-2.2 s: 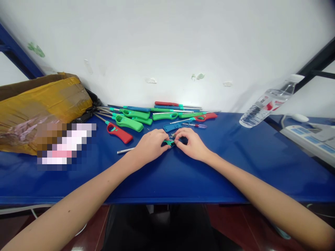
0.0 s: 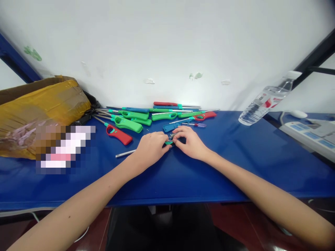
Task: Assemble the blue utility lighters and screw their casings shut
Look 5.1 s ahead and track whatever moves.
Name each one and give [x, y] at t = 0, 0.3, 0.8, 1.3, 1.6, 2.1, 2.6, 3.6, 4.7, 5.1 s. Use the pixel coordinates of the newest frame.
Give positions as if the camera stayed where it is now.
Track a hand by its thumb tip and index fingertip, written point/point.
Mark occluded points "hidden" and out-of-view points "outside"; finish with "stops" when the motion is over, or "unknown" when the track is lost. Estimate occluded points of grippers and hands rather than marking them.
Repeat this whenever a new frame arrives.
left hand: [169, 145]/[165, 145] [169, 146]/[166, 146] [169, 146]/[165, 145] [170, 145]/[169, 143] [169, 145]/[170, 144] [169, 145]/[169, 143] [169, 145]/[170, 143] [169, 144]/[171, 143] [165, 148]/[164, 143] [158, 149]/[166, 139]

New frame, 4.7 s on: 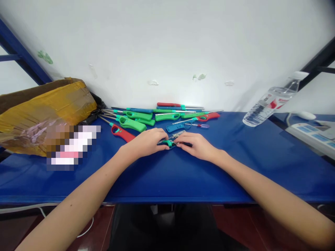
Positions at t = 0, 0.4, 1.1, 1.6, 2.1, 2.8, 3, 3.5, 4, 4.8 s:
left hand: [168, 148]/[167, 142] [161, 149]/[169, 139] [167, 149]/[170, 142] [166, 148]/[170, 146] [165, 148]/[170, 144] [164, 147]/[173, 146] [163, 147]/[171, 147] [165, 148]/[171, 142] stops

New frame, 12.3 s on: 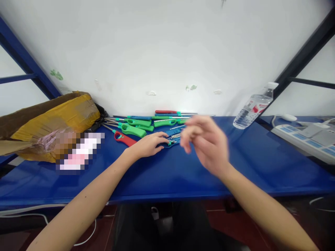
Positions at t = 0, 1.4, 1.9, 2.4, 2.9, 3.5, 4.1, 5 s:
left hand: [163, 146]/[170, 144] [163, 145]/[162, 145] [165, 145]/[167, 144] [166, 143]/[169, 143] stops
right hand: [188, 134]/[180, 124] [179, 146]/[174, 144] [182, 146]/[178, 143] [181, 147]/[180, 144] [180, 148]/[178, 144] [180, 146]/[177, 140] [182, 145]/[178, 138] [182, 145]/[178, 142]

